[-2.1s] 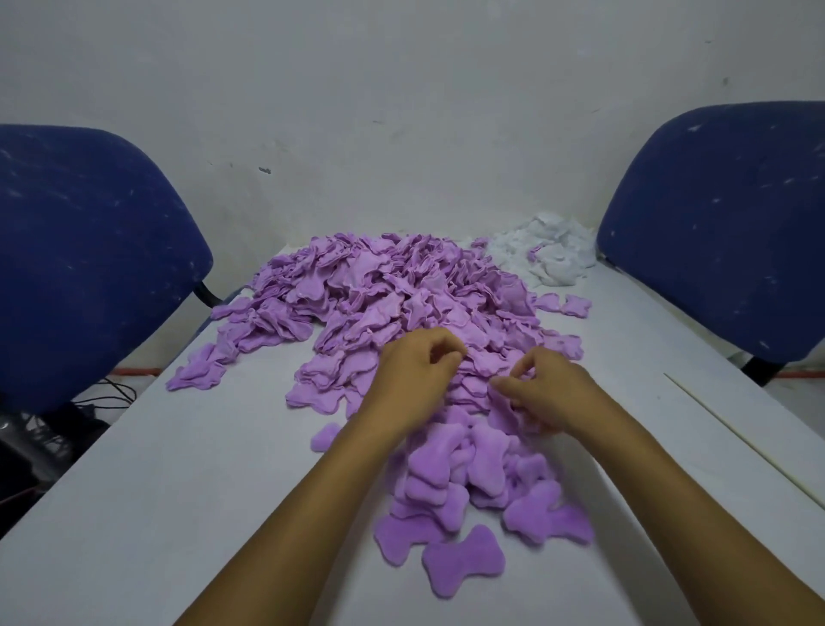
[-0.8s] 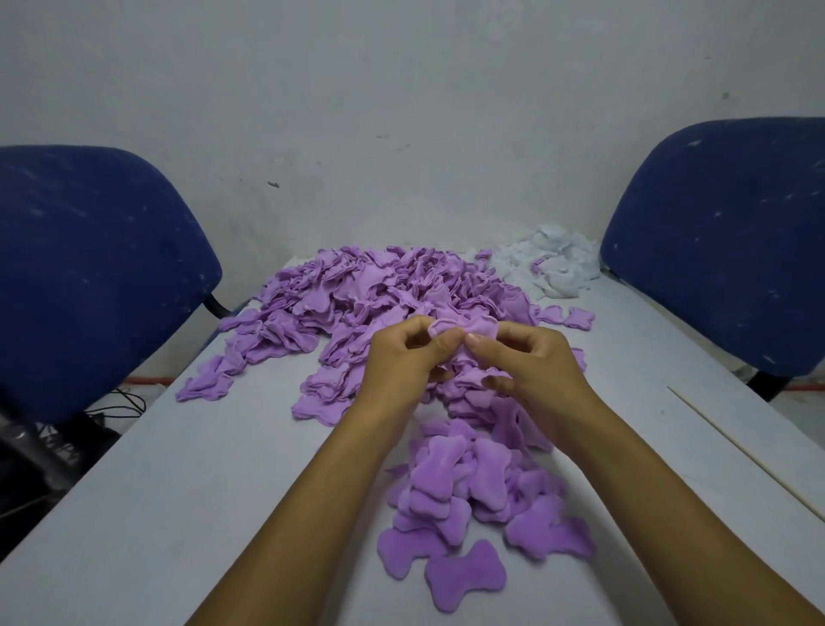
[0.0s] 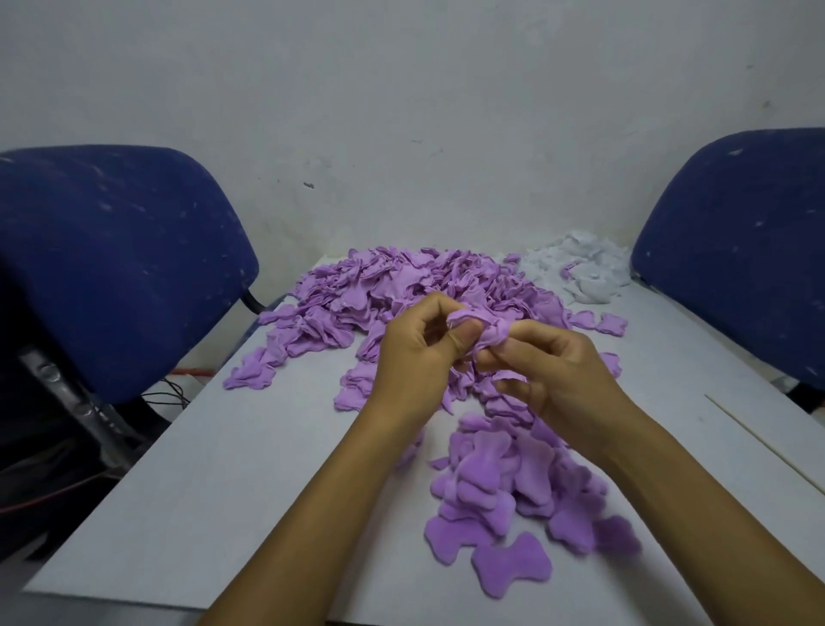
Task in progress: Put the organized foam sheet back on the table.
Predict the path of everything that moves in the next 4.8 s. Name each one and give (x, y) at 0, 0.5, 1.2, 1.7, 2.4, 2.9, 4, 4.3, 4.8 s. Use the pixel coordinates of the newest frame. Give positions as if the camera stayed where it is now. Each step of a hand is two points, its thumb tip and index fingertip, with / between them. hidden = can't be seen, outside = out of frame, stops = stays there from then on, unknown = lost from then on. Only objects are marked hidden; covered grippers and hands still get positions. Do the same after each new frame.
purple bone-shaped foam sheet: (483, 327) (505, 341) (476, 336) (468, 361) (479, 339) (497, 335) (479, 331) (491, 341) (507, 330)
left hand: (477, 324)/(476, 329) (511, 344)/(509, 354) (466, 327)/(471, 332) (458, 339)/(458, 328) (475, 325)/(474, 329) (496, 332)/(494, 325) (459, 320)/(456, 307) (490, 357)/(497, 343) (511, 344)/(531, 336)
right hand: (496, 347)/(482, 343) (510, 345)/(513, 355) (466, 349)/(480, 341) (464, 368)/(464, 366) (484, 349)/(484, 353) (501, 352)/(507, 359) (488, 342)/(488, 322) (501, 331)/(493, 321) (509, 320)/(510, 316)

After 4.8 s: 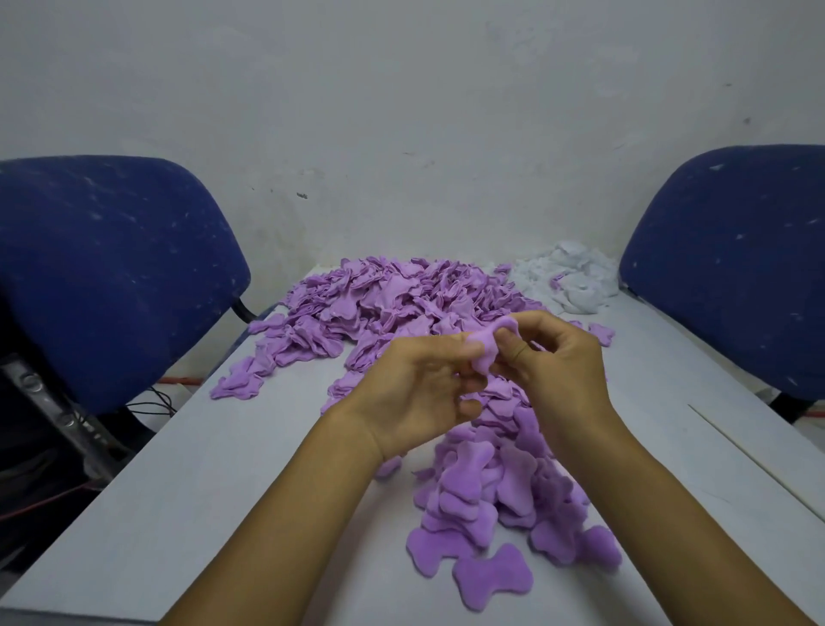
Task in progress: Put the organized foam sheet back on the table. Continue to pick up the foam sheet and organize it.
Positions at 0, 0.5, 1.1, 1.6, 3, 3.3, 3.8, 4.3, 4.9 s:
purple bone-shaped foam sheet: (490, 341) (499, 342) (510, 339) (496, 326) (472, 469) stops
purple bone-shaped foam sheet: hidden hidden hidden hidden hidden hidden (499, 353) (474, 334) (430, 374)
left hand: (490, 355)/(511, 347) (497, 338)/(499, 354) (494, 336)/(505, 367) (468, 350)/(474, 319) (452, 327)/(466, 353) (480, 366)/(489, 364) (495, 359)/(490, 362) (470, 333)/(473, 335) (416, 354)/(434, 337)
right hand: (491, 331)/(491, 326) (500, 327)/(502, 323) (509, 325)/(509, 323) (511, 318)/(508, 313) (555, 323)/(547, 330) (523, 381)/(514, 376) (504, 356)/(504, 358) (478, 345)/(477, 332) (444, 378)/(436, 396)

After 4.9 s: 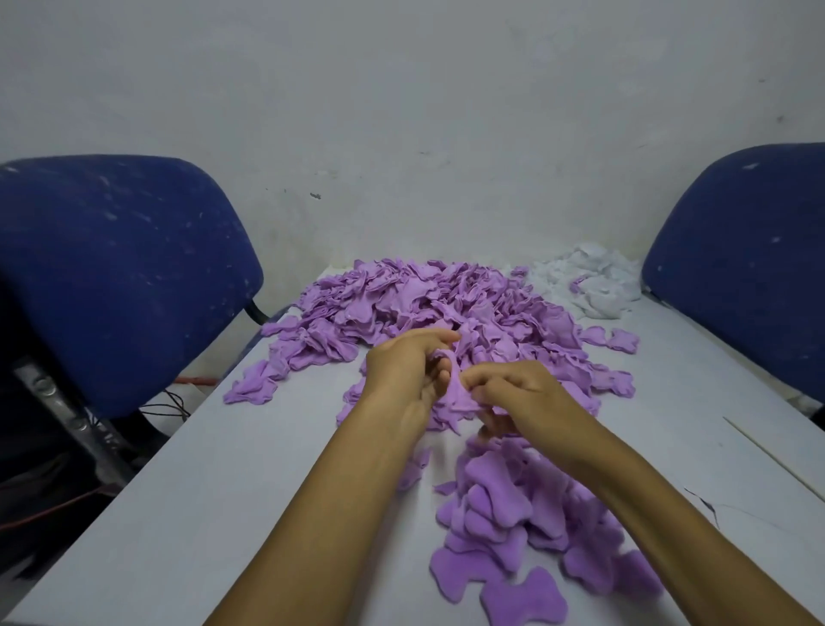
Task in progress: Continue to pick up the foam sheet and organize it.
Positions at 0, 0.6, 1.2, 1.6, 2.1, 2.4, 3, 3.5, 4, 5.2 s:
purple bone-shaped foam sheet: (454, 383) (490, 346) (510, 338) (547, 361) (486, 343) (492, 364) (514, 348) (497, 341) (507, 351) (506, 374)
left hand: (438, 361)/(458, 344) (488, 332)/(482, 336) (508, 337)/(507, 344) (548, 342)/(546, 355) (476, 324)/(471, 343) (476, 333)/(469, 355) (492, 320)/(511, 340) (499, 343)/(496, 353) (508, 332)/(505, 328) (509, 390)/(537, 381)
right hand: (469, 389)/(463, 408) (503, 358)/(490, 353) (518, 352)/(525, 361) (530, 355)/(539, 365) (489, 373)/(504, 316) (488, 368)/(491, 361) (537, 354)/(510, 368) (502, 359)/(522, 376) (502, 354)/(520, 373) (515, 367)/(521, 365)

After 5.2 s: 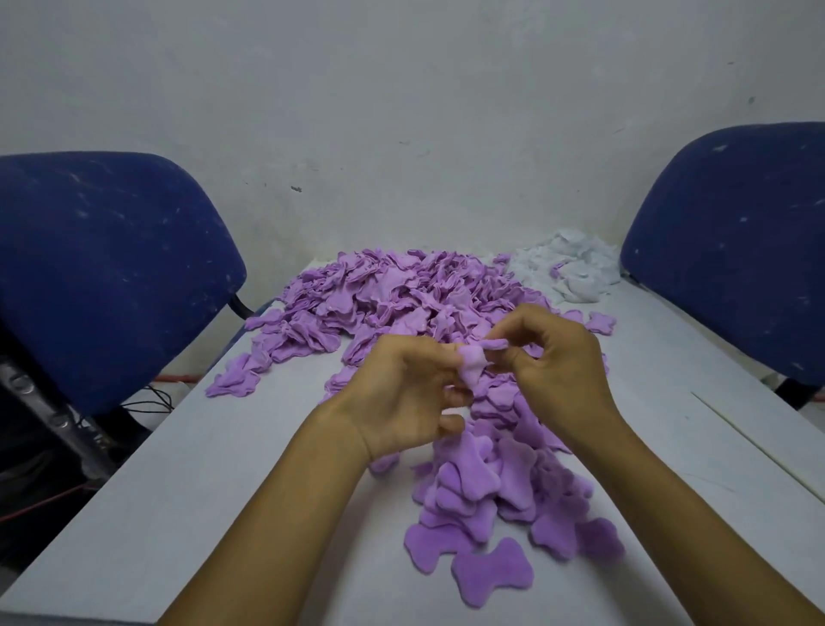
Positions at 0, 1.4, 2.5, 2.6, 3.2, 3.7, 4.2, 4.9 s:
purple bone-shaped foam sheet: (476, 356) (504, 332) (463, 341) (470, 342) (456, 330) (475, 432) hidden hidden
purple bone-shaped foam sheet: hidden hidden hidden hidden hidden hidden (440, 354) (440, 331)
left hand: (471, 369)/(501, 361) (510, 342)/(516, 382) (452, 327)/(450, 323) (451, 327)/(451, 324) (449, 322)/(443, 316) (412, 360)/(431, 332) (421, 366)/(433, 355) (419, 327)/(418, 325)
right hand: (483, 349)/(486, 346) (497, 326)/(498, 323) (475, 330)/(459, 357) (485, 299)/(464, 353) (469, 335)/(470, 316) (520, 309)/(507, 311) (453, 355)/(441, 349) (434, 353)/(446, 316)

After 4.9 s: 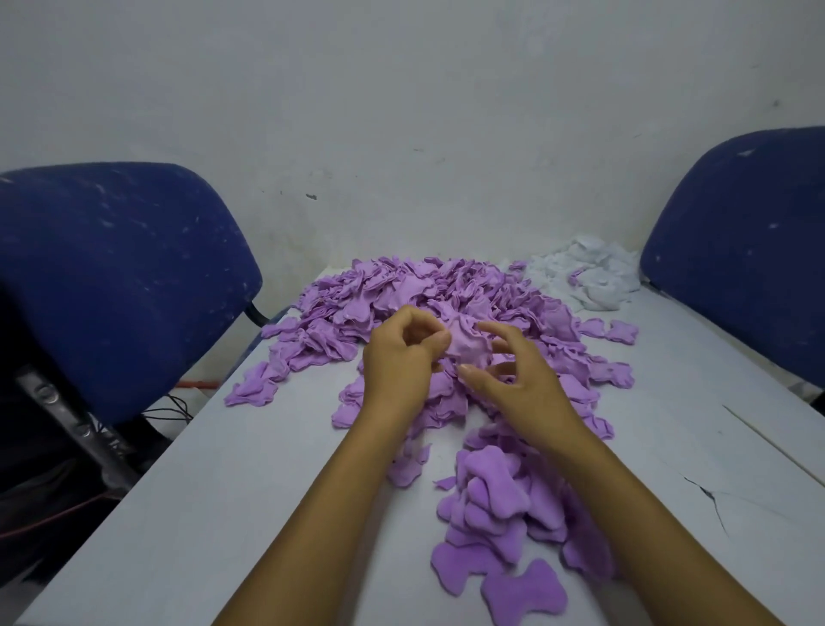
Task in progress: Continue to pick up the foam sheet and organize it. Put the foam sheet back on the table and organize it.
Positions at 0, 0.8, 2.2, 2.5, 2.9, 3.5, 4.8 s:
purple bone-shaped foam sheet: (464, 342) (453, 364) (501, 337) (529, 341) (502, 375) (477, 365) (504, 350)
left hand: (442, 338)/(442, 336) (455, 333)/(447, 344) (502, 333)/(493, 346) (537, 352)/(515, 366) (488, 341)/(494, 339) (462, 343)/(463, 337) (509, 361)/(503, 370)
right hand: (458, 365)/(470, 326) (467, 379)/(451, 378) (507, 349)/(517, 354) (540, 350)/(541, 353) (482, 349)/(518, 357) (473, 365)/(468, 338) (517, 360)/(525, 362)

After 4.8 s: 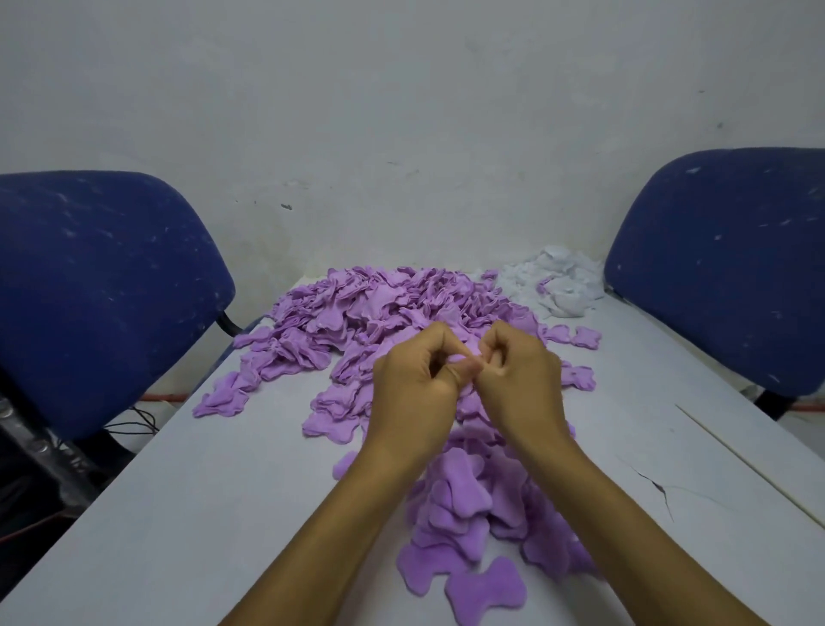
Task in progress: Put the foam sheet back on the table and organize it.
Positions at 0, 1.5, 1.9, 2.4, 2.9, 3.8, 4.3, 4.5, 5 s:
purple bone-shaped foam sheet: (467, 355) (472, 372) (473, 363) (455, 343) (454, 353) hidden hidden hidden hidden
purple bone-shaped foam sheet: hidden hidden hidden hidden hidden (431, 370) (461, 344) (455, 346) (442, 353)
left hand: (471, 365)/(464, 374) (473, 380)/(499, 370) (461, 352)/(475, 372) (435, 363)/(433, 329) (448, 357)/(449, 350) (416, 378)/(427, 359) (445, 338)/(448, 334) (449, 352)/(443, 353) (430, 346)/(423, 352)
right hand: (481, 364)/(487, 366) (486, 356)/(488, 349) (481, 353)/(489, 348) (475, 346)/(475, 334) (473, 351)/(467, 337) (431, 370)/(438, 379) (461, 353)/(459, 358) (454, 359)/(455, 368) (462, 341)/(453, 375)

